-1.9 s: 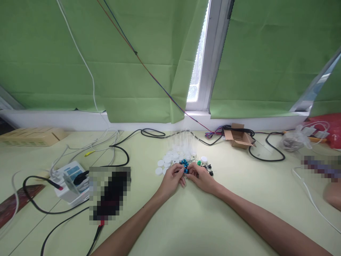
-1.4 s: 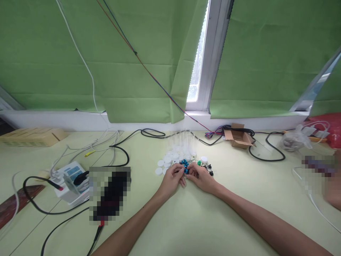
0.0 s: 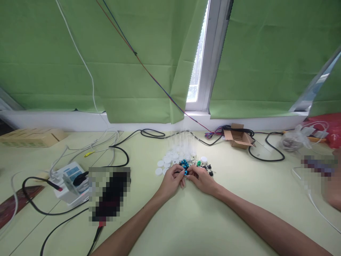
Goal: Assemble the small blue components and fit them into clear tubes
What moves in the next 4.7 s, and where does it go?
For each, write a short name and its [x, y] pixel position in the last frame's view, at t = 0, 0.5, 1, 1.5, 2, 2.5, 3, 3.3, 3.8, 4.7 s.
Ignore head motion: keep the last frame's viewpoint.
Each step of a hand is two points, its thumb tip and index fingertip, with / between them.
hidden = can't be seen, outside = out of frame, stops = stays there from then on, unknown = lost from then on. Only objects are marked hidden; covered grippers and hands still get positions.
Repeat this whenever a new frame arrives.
small blue component with metal wire: [186, 173] [182, 175] [178, 178] [179, 178] [180, 179] [181, 179] [181, 178] [181, 179] [181, 178] hidden
left hand: [186, 170]/[185, 172] [183, 168]/[183, 170] [186, 173]/[187, 178] [183, 176]/[183, 181] [183, 176]/[186, 180] [186, 177]/[189, 179] [185, 176]/[181, 170] [184, 177]/[182, 173] [184, 177]/[183, 180] [183, 167]/[181, 171]
right hand: [187, 175]/[187, 175] [192, 170]/[189, 168] [194, 170]/[190, 170] [187, 189]/[191, 193] [186, 185]/[187, 187] [188, 181]/[188, 183] [189, 178]/[191, 183] [191, 174]/[190, 177] [194, 170]/[191, 166] [195, 170]/[190, 168]

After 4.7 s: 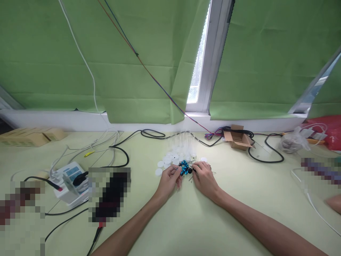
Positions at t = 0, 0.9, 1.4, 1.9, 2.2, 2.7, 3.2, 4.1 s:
small blue component with metal wire: hidden [176, 171] [186, 184] [186, 188] [186, 187] [188, 181] [192, 183] [193, 183]
left hand: [183, 168]/[181, 172] [175, 163]/[181, 169] [186, 172]/[187, 184] [189, 177]/[185, 190] [187, 175]/[185, 187] [190, 182]/[191, 181] [173, 163]/[174, 158] [175, 153]/[175, 150]
right hand: [195, 171]/[190, 168] [195, 170]/[191, 171] [194, 171]/[189, 167] [193, 174]/[189, 175] stops

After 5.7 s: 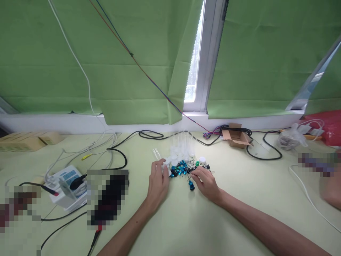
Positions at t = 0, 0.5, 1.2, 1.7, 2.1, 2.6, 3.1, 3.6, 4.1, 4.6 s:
small blue component with metal wire: [191, 186] [191, 185] [192, 183] [193, 179] [195, 178] [191, 179] [190, 178] [190, 174] [189, 171] [189, 171]
clear plastic tube: [158, 157] [166, 170] [176, 182] [180, 184] [182, 188] [178, 188] [177, 187] [177, 188] stops
left hand: [166, 167]/[167, 161] [169, 169]/[171, 163] [180, 181]/[184, 167] [177, 194]/[186, 174] [178, 198]/[188, 180] [176, 196]/[185, 177] [175, 195]/[184, 177] [174, 196]/[183, 176] [172, 196]/[181, 174] [172, 194]/[180, 174]
right hand: [193, 175]/[191, 178] [193, 175]/[191, 177] [195, 172]/[194, 175] [198, 167]/[198, 171] [199, 166]/[201, 173] [200, 166]/[204, 175] [201, 164]/[205, 175] stops

